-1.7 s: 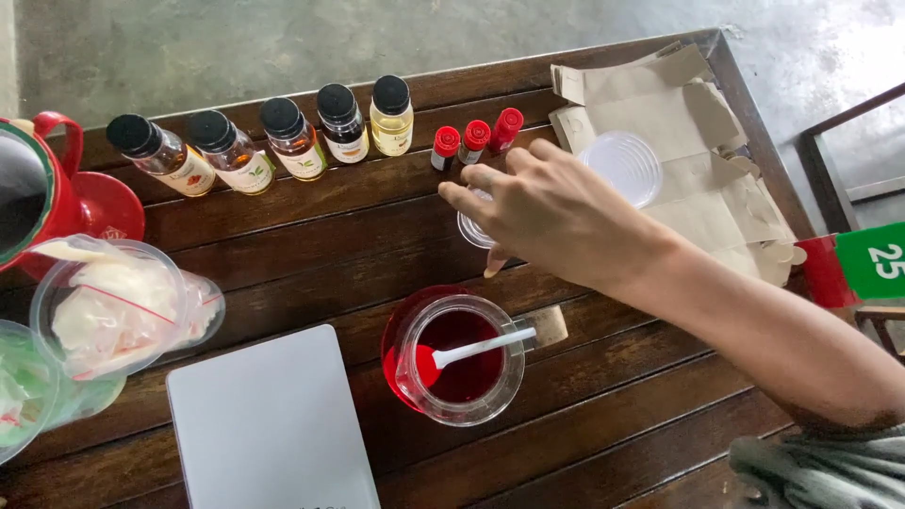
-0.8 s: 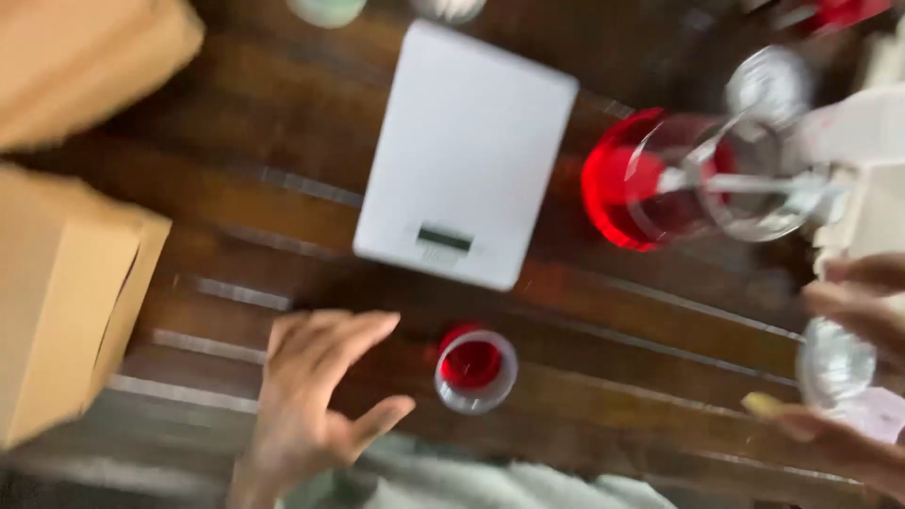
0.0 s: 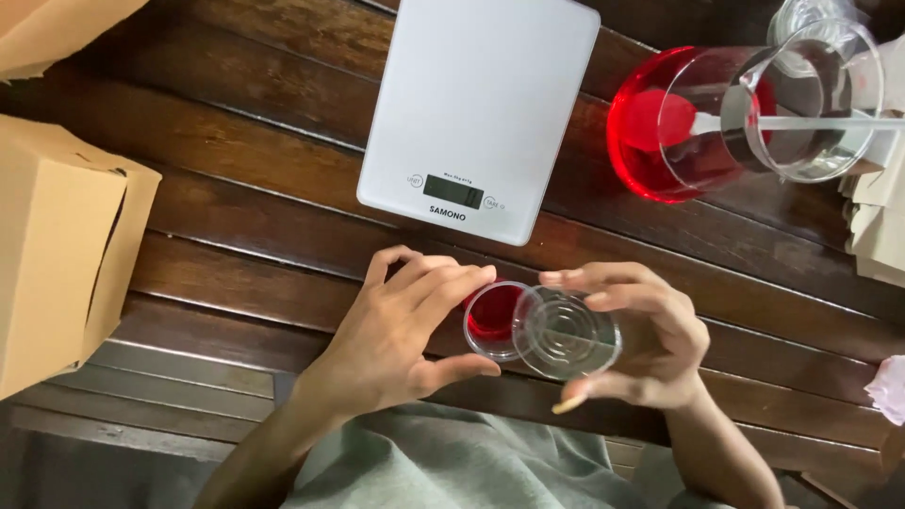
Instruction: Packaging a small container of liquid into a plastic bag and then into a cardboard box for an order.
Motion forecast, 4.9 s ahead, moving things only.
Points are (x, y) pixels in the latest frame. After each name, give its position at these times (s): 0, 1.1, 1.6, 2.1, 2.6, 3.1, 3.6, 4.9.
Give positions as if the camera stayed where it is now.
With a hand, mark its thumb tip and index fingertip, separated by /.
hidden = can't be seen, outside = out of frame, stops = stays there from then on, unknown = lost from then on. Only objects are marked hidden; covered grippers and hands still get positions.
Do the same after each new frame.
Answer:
clear round plastic lid: (566, 332) (506, 322) (502, 322) (504, 321) (616, 303) (573, 321) (575, 325) (514, 299)
left hand: (494, 370)/(490, 274) (483, 371)/(485, 279) (483, 362)/(487, 284) (484, 367)/(486, 282) (559, 342)/(550, 253) (565, 322)/(565, 294) (570, 322)/(568, 307) (480, 358)/(480, 284)
right hand: (571, 410)/(594, 300) (508, 388)/(526, 296) (499, 379)/(515, 302) (507, 381)/(518, 295) (708, 342)/(612, 282) (587, 328)/(593, 312) (586, 324)/(597, 330) (531, 331)/(539, 310)

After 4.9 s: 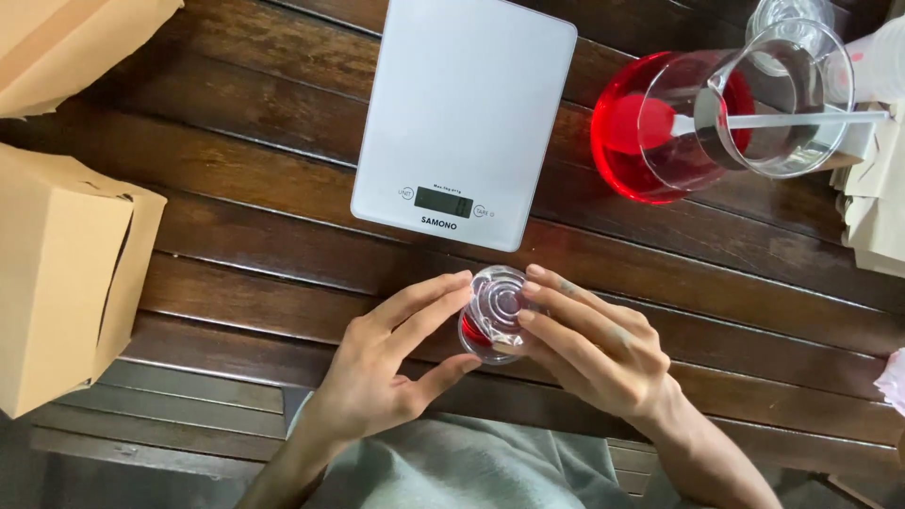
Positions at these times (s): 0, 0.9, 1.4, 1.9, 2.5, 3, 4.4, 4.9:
clear round plastic lid: (502, 304) (497, 326) (494, 322) (492, 328) (493, 324) (492, 326) (498, 333) (499, 336)
left hand: (472, 362)/(469, 291) (463, 353)/(468, 314) (470, 362)/(473, 322) (470, 356)/(475, 314) (468, 355)/(467, 315) (457, 347)/(467, 310) (473, 308)/(473, 310) (470, 306)/(471, 316)
right hand: (520, 334)/(526, 314) (484, 368)/(513, 350) (485, 366)/(509, 351) (481, 373)/(502, 327) (479, 375)/(512, 320) (474, 376)/(518, 298) (478, 399)/(507, 314) (477, 403)/(497, 324)

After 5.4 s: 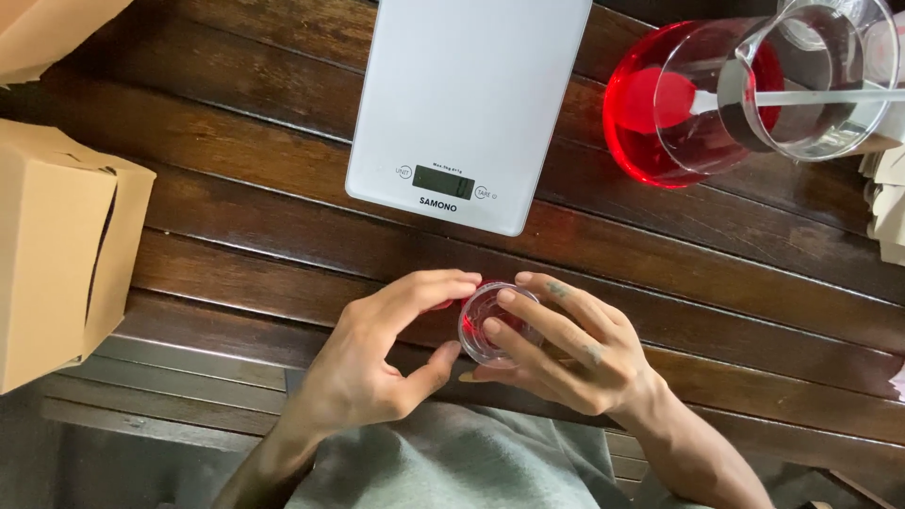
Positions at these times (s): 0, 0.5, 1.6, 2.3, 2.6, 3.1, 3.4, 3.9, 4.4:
clear round plastic lid: (501, 324) (497, 326) (497, 319) (497, 309) (497, 309) (497, 302) stops
small plastic cup of red liquid: (496, 322) (491, 323) (493, 318) (494, 309) (493, 308) (493, 301) stops
left hand: (458, 345)/(476, 288) (473, 351)/(479, 283) (481, 343)/(485, 288) (471, 344)/(478, 277) (476, 352)/(486, 309) (458, 346)/(483, 342) (462, 342)/(484, 333) (469, 339)/(480, 332) (476, 335)/(479, 325)
right hand: (468, 369)/(495, 321) (463, 369)/(475, 335) (475, 355)/(484, 334) (494, 358)/(500, 329) (490, 341)/(496, 332) (495, 327)/(493, 329) (505, 333)/(498, 326) (511, 342)/(510, 332) (504, 337)/(500, 332)

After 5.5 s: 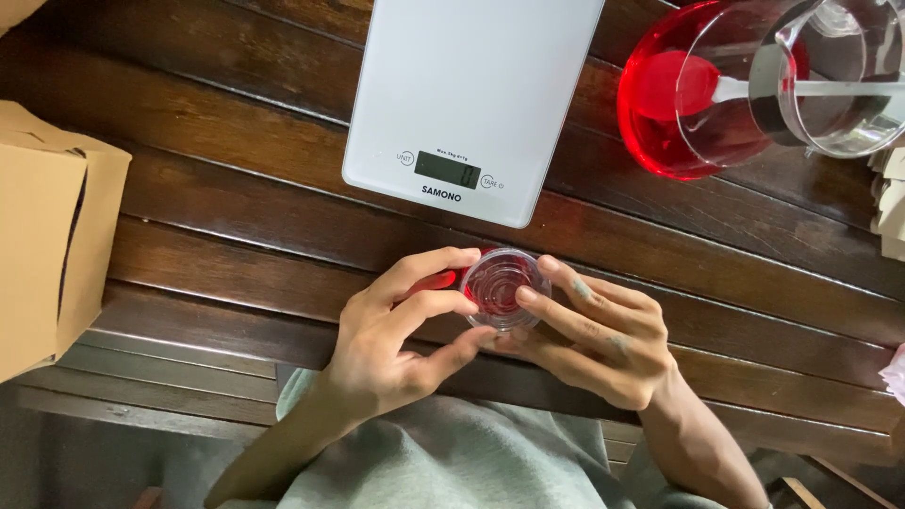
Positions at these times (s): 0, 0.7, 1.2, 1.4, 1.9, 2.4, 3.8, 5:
clear round plastic lid: (505, 290) (503, 289) (501, 291) (505, 294) (508, 296) (504, 305) (470, 332) (621, 315)
small plastic cup of red liquid: (501, 288) (498, 288) (496, 289) (498, 289) (500, 289) (500, 291) (496, 299) (606, 299)
brown cardboard box with hinged lid: (50, 238) (50, 238) (50, 238) (50, 238) (50, 238) (50, 238) (144, 340) (435, 338)
left hand: (487, 326)/(473, 311) (481, 321)/(471, 301) (488, 327)/(476, 269) (488, 333)/(474, 275) (487, 333)/(473, 276) (480, 336)/(469, 280) (134, 392)/(6, 447) (370, 400)/(351, 312)
right hand: (503, 332)/(519, 328) (506, 334)/(537, 311) (501, 333)/(535, 276) (502, 337)/(539, 275) (501, 337)/(542, 271) (501, 346)/(547, 269) (478, 327)/(517, 264) (583, 324)/(638, 274)

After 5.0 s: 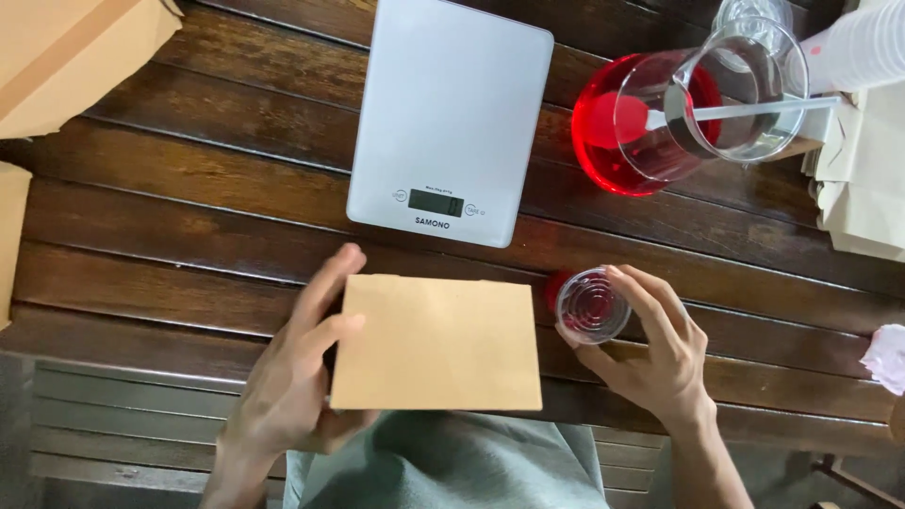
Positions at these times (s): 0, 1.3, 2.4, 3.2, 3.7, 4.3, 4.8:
small plastic cup of red liquid: (587, 303) (563, 298) (563, 298) (563, 298) (563, 298) (563, 298) (593, 302)
brown cardboard box with hinged lid: (437, 344) (423, 298) (425, 290) (433, 286) stops
left hand: (383, 402)/(363, 321) (364, 394)/(258, 285) (360, 390)/(330, 323) (406, 275)/(402, 269) (387, 281)/(370, 296) (372, 397)/(350, 313) (360, 418)/(331, 281)
right hand: (570, 329)/(609, 276) (533, 243)/(538, 236) (452, 276)/(446, 293) (476, 272)/(456, 285) (494, 273)/(475, 284) (592, 343)/(625, 290) (559, 346)/(610, 271)

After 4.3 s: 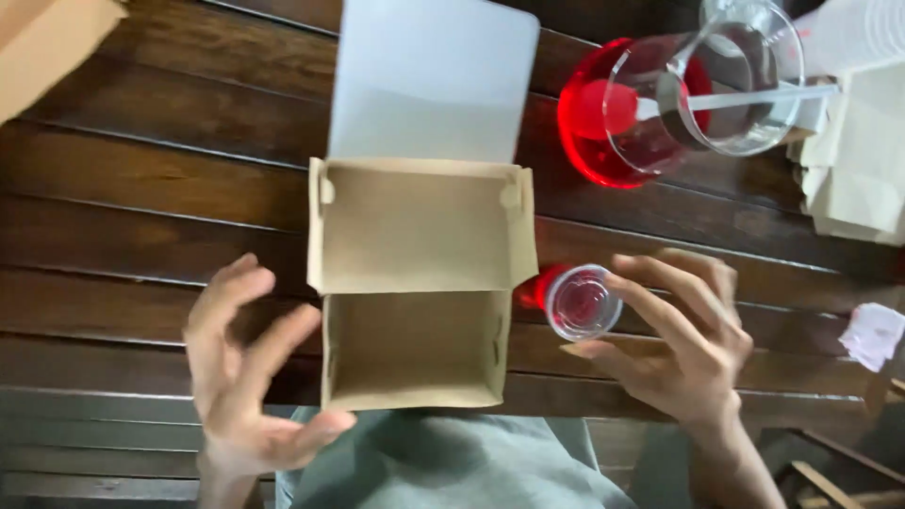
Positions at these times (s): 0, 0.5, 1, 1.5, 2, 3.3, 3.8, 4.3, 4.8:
clear round plastic lid: (584, 301) (586, 297) (588, 303) (534, 356) (332, 355) (314, 350) (334, 324) stops
small plastic cup of red liquid: (571, 298) (579, 295) (581, 300) (523, 348) (332, 355) (315, 348) (335, 321) stops
brown cardboard box with hinged lid: (420, 287) (417, 285) (416, 286) (421, 283) (430, 270) (432, 273) (435, 274) (434, 267) (436, 240)
left hand: (349, 411)/(322, 323) (337, 435)/(298, 288) (348, 438)/(304, 289) (382, 435)/(327, 282) (363, 406)/(324, 289) (361, 390)/(335, 292) (342, 389)/(340, 293) (351, 374)/(334, 285) (374, 349)/(309, 266)
right hand: (578, 340)/(610, 284) (544, 340)/(595, 263) (547, 329)/(593, 271) (507, 357)/(554, 284) (339, 395)/(361, 301) (365, 377)/(351, 338) (408, 464)/(388, 382) (447, 385)/(451, 354) (473, 336)/(481, 340)

